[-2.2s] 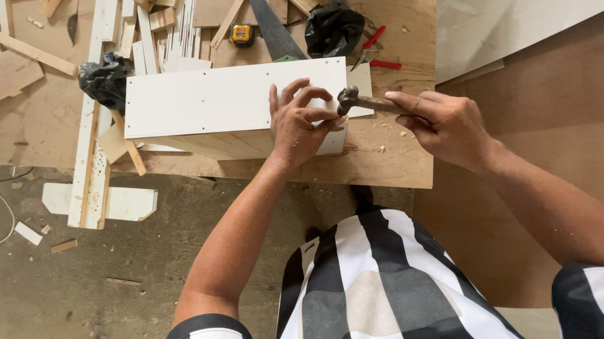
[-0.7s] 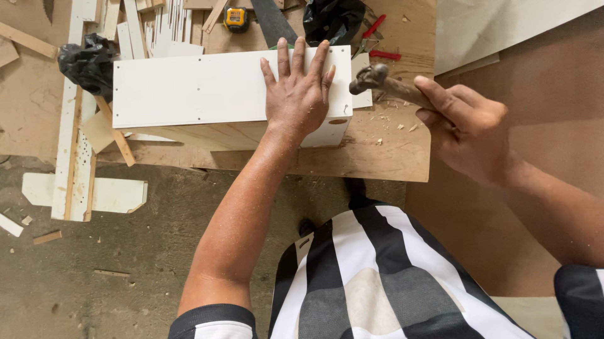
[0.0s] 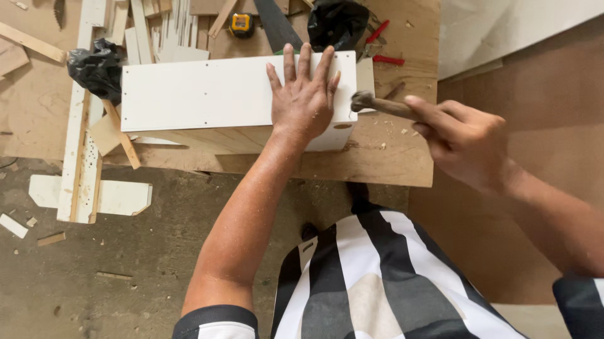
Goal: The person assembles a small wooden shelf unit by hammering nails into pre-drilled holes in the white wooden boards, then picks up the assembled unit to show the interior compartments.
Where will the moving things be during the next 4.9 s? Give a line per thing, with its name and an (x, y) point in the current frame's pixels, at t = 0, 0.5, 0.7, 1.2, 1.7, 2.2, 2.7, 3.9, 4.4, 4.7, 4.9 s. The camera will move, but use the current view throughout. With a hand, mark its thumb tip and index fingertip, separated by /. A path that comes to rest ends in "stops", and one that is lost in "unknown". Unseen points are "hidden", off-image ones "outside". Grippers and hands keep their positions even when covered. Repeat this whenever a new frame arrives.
white wooden shelf unit: (240, 101) (240, 101) (240, 101) (240, 101) (240, 101) (240, 101) (246, 97) (269, 90) (271, 92) (272, 85) (268, 77)
wooden-handled hammer: (396, 108) (394, 114) (388, 115) (386, 118) (405, 110) (387, 119) (406, 89) (397, 100) stops
left hand: (335, 78)/(329, 44) (336, 77)/(328, 45) (336, 78)/(330, 47) (334, 79)/(329, 47) (333, 81)/(328, 51) (334, 82)/(329, 51) (333, 88)/(319, 60) (304, 89)/(271, 67) (306, 93)/(274, 69) (300, 84)/(281, 65) (306, 88)/(288, 71)
right hand: (417, 123)/(410, 99) (412, 131)/(408, 107) (408, 132)/(400, 108) (408, 133)/(400, 109) (418, 126)/(416, 104) (405, 135)/(395, 107) (415, 104)/(418, 93) (383, 50)/(379, 42) (387, 29)/(389, 23) (396, 18)/(393, 10) outside

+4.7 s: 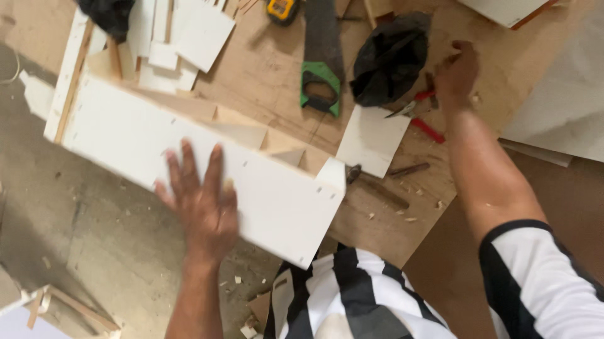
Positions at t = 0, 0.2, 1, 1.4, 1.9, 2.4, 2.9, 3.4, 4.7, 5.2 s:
white wooden shelf unit: (203, 165) (205, 150) stops
small metal nail: hidden hidden (254, 207) (251, 210) (323, 194) (360, 175) (252, 214) (241, 214) (244, 222) (262, 216)
left hand: (231, 184)/(219, 147) (238, 190)/(233, 148) (266, 209)/(234, 149) (268, 206)/(235, 147) (267, 208)/(224, 142) (265, 206)/(224, 149) (265, 211)/(231, 153) (269, 208)/(234, 157) (258, 228)/(234, 180) (265, 223)/(256, 223)
right hand: (450, 59)/(451, 47) (469, 50)/(467, 42) (256, 205)/(252, 209) (250, 207)/(248, 213) (341, 198)/(336, 204) (385, 176)/(381, 179) (259, 213)/(252, 218) (242, 209)/(239, 216) (250, 221)/(244, 225) (317, 195)/(316, 201)

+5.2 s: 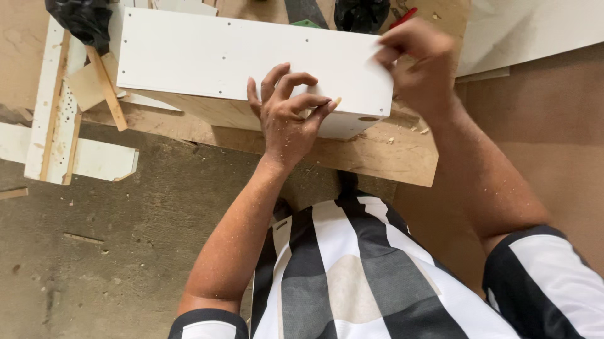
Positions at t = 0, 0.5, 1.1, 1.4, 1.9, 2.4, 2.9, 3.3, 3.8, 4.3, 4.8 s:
wooden-handled hammer: (400, 120) (388, 123) (425, 69) (390, 94) (383, 97) (392, 89) (383, 98) (395, 96) (405, 83) (395, 96) (394, 100)
left hand: (337, 105)/(328, 110) (335, 99)/(327, 109) (340, 99)/(330, 110) (337, 103)/(329, 112) (337, 102)/(329, 112) (334, 110)/(325, 103) (343, 101)/(329, 101) (343, 103)/(331, 104) (332, 132)/(326, 67) (327, 123)/(334, 70) (330, 121)/(335, 72)
right hand: (384, 45)/(385, 51) (389, 131)/(396, 117) (441, 89)/(439, 64) (411, 111)/(409, 83) (403, 115)/(401, 87) (411, 110)/(411, 80) (402, 119)/(400, 90) (411, 113)/(410, 85) (423, 105)/(424, 75) (413, 118)/(414, 88) (413, 123)/(412, 94)

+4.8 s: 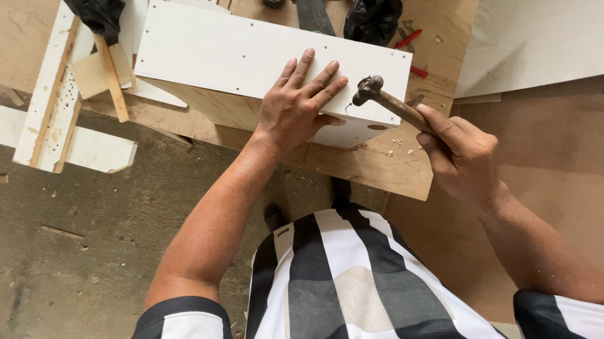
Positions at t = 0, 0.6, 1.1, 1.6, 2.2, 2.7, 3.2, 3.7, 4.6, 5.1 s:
white wooden shelf unit: (272, 73) (272, 73) (272, 73) (272, 73) (272, 73) (272, 73) (272, 73) (272, 73) (272, 73) (279, 87)
wooden-handled hammer: (404, 111) (399, 111) (426, 104) (436, 108) (395, 121) (400, 118) (410, 118) (453, 102) (409, 148) (406, 153)
left hand: (338, 127)/(347, 80) (343, 124)/(345, 81) (345, 125)/(346, 85) (347, 126)/(348, 86) (350, 126)/(348, 88) (351, 124)/(350, 89) (352, 126)/(349, 89) (352, 126)/(349, 90) (317, 138)/(339, 62) (312, 145)/(362, 61)
right hand: (421, 134)/(422, 106) (416, 133)/(419, 105) (438, 123)/(443, 98) (445, 127)/(451, 103) (412, 146)/(414, 118) (421, 145)/(422, 119) (425, 140)/(430, 114) (459, 124)/(465, 104) (368, 161)/(377, 147) (346, 154)/(347, 144)

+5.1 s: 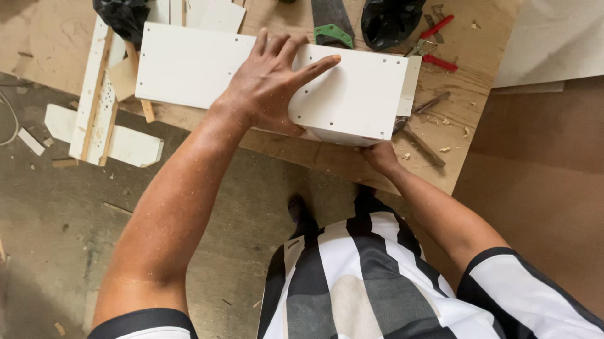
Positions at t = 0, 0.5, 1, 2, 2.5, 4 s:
white wooden shelf unit: (272, 85) (290, 76) (306, 80) (339, 76) (337, 82) (294, 102)
left hand: (295, 145)/(340, 58) (277, 110)/outside (195, 123)/(184, 91) (294, 143)/(297, 141) (289, 141)/(298, 141) (210, 93)/(187, 79)
right hand: (357, 147)/(359, 137) (395, 115)/(392, 109) (403, 83)/(432, 54) (312, 102)/(316, 29) (286, 112)/(292, 64) (278, 124)/(282, 87)

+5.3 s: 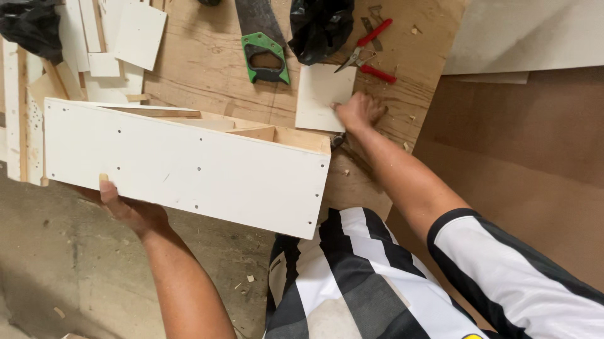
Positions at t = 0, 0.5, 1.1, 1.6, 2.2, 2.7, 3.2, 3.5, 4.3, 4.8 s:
white wooden shelf unit: (187, 165) (196, 174) (192, 181) (199, 180) (185, 180) (182, 177) (179, 178) (178, 171) (219, 143) (198, 122)
small white rectangular board: (325, 98) (315, 110) (312, 106) (282, 61) hidden hidden hidden hidden hidden hidden
red-handled snips: (364, 57) (364, 57) (364, 57) (364, 57) (353, 72) (315, 88) (313, 80) (313, 80) (313, 80) hidden
black plastic bag: (321, 27) (321, 27) (321, 27) (321, 27) (321, 27) (303, 30) (300, 22) (300, 22) (300, 22) hidden
small metal nail: hidden hidden hidden hidden hidden hidden hidden hidden outside (196, 145)
left hand: (111, 185)/(104, 158) (111, 193)/(102, 164) (116, 203)/(100, 169) (120, 199)/(131, 172) (112, 200)/(117, 164) (100, 201)/(119, 171) (106, 197)/(129, 173) (107, 194)/(130, 171) (119, 173)/(72, 158) (172, 140)/(128, 99)
right hand: (332, 107)/(358, 101) (320, 120)/(341, 79) (331, 90)/(335, 77) (301, 31)/(302, 28) (365, 94)/(378, 81) (321, 116)/(322, 104) (396, 46)/(396, 38) (411, 35)/(415, 32) outside (208, 131)/(186, 135)

